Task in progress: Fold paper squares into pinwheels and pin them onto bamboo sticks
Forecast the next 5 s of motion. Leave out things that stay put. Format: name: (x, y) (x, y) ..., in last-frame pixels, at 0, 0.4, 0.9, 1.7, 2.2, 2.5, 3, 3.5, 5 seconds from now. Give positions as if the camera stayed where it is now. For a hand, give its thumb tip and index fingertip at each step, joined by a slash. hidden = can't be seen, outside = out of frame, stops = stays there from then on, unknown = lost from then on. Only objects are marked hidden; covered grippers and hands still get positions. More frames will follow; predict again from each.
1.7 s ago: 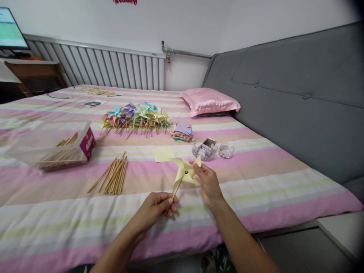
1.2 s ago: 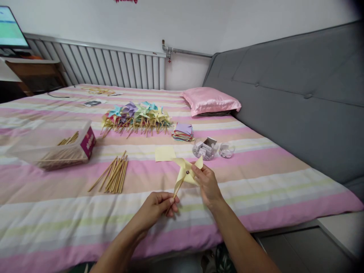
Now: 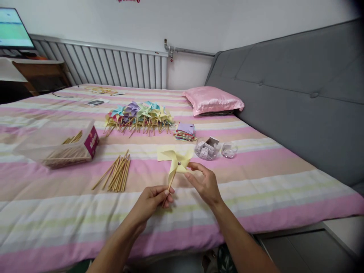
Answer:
pale yellow pinwheel on bamboo stick: (178, 164) (173, 161) (171, 160) (175, 162) (188, 168) (189, 168) (190, 169) (193, 165) (136, 145)
left hand: (174, 190)/(176, 194) (170, 188)/(173, 192) (170, 187)/(173, 189) (173, 189)/(175, 191) (182, 196)/(184, 199) (183, 197)/(185, 200) (182, 198)/(185, 201) (181, 202)/(182, 206) (148, 178)/(150, 179)
right hand: (186, 174)/(186, 165) (173, 188)/(176, 169) (179, 180)/(181, 167) (188, 170)/(185, 174) (188, 170)/(186, 168) (188, 169)/(186, 167) (188, 171)/(188, 170) (194, 165)/(192, 164) (181, 177)/(180, 174)

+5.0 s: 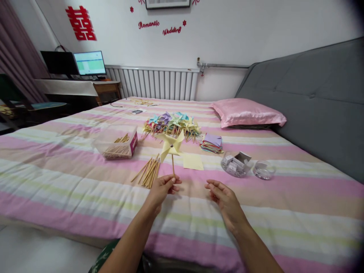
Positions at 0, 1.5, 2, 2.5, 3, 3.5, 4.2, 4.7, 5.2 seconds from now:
pale yellow pinwheel on bamboo stick: (172, 148) (177, 148) (182, 148) (180, 146) (180, 148) (188, 152) (204, 162) (207, 164) (207, 163)
left hand: (179, 178)/(180, 180) (181, 179)/(182, 180) (181, 180)/(181, 179) (182, 181)/(181, 180) (182, 179)/(183, 181) (188, 185)/(190, 189) (203, 195)/(203, 202) stops
right hand: (210, 184)/(208, 181) (209, 184)/(207, 182) (209, 184)/(208, 182) (209, 185)/(207, 183) (209, 185)/(207, 183) (209, 184)/(212, 174) (204, 191)/(206, 171) (223, 183)/(233, 168) (217, 185)/(217, 172)

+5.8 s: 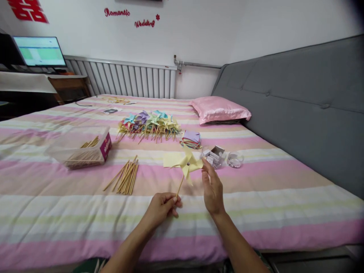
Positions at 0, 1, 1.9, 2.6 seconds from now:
pale yellow pinwheel on bamboo stick: (188, 165) (195, 169) (194, 169) (134, 148)
left hand: (181, 196)/(182, 203) (181, 200)/(183, 208) (181, 198)/(182, 207) (144, 183)/(151, 182)
right hand: (205, 173)/(205, 159) (199, 173)/(197, 169) (200, 174)/(198, 166) (145, 183)/(148, 181)

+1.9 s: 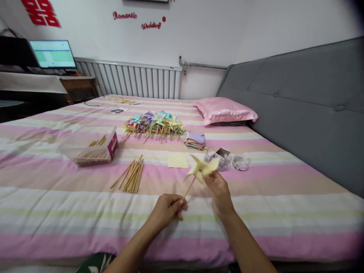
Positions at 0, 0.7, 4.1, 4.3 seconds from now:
pale yellow pinwheel on bamboo stick: (200, 169) (151, 146) (143, 121) (143, 121)
left hand: (185, 199)/(187, 208) (149, 182)/(157, 181) (132, 181)/(140, 182) (138, 181)/(144, 182)
right hand: (205, 174)/(203, 166) (151, 182)/(153, 180) (139, 124)/(142, 128) (164, 137)/(167, 138)

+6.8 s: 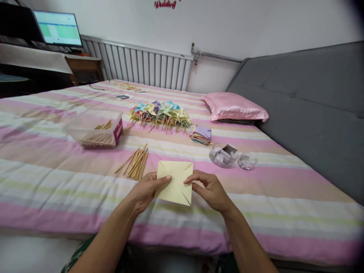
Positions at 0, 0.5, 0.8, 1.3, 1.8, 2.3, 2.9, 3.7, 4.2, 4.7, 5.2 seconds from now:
pale yellow slit paper square: (174, 182) (176, 187) (177, 188) (177, 185) (177, 186) (176, 188) (178, 183) (178, 186) (178, 187) (178, 188) (169, 176)
left hand: (174, 177)/(178, 176) (176, 181)/(181, 183) (178, 182)/(182, 185) (179, 181)/(183, 182) (180, 184)/(183, 182) (181, 185)/(180, 181) (180, 180)/(180, 176) (180, 183)/(179, 180) (180, 183)/(179, 183) (180, 185)/(178, 184) (167, 173)/(167, 169)
right hand: (189, 184)/(185, 184) (186, 200)/(182, 197) (183, 192)/(182, 194) (183, 184)/(185, 188) (182, 185)/(186, 189) (181, 185)/(186, 187) (182, 180)/(180, 177) (182, 184)/(182, 180) (181, 183)/(180, 181) (185, 178)/(185, 180) (192, 180)/(189, 173)

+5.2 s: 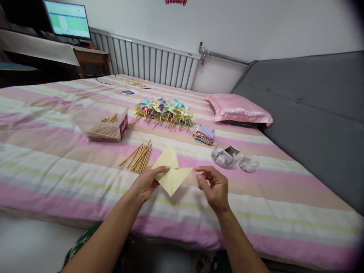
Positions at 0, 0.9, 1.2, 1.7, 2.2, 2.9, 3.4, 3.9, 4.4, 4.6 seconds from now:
pale yellow slit paper square: (171, 171) (176, 174) (178, 174) (178, 175) (178, 175) (178, 175) (179, 174) (182, 176) (185, 184) (184, 186)
left hand: (171, 168)/(171, 164) (178, 171)/(176, 169) (180, 172)/(177, 171) (180, 173)/(177, 173) (181, 173)/(178, 171) (181, 173)/(179, 171) (181, 172)/(180, 169) (185, 175)/(184, 172) (185, 178)/(185, 180) (187, 180)/(187, 180)
right hand: (196, 176)/(193, 169) (182, 177)/(181, 181) (184, 176)/(184, 179) (184, 177)/(184, 178) (184, 176)/(184, 179) (185, 176)/(184, 180) (184, 176)/(193, 167) (186, 173)/(184, 173) (187, 179)/(186, 181) (186, 181)/(187, 183)

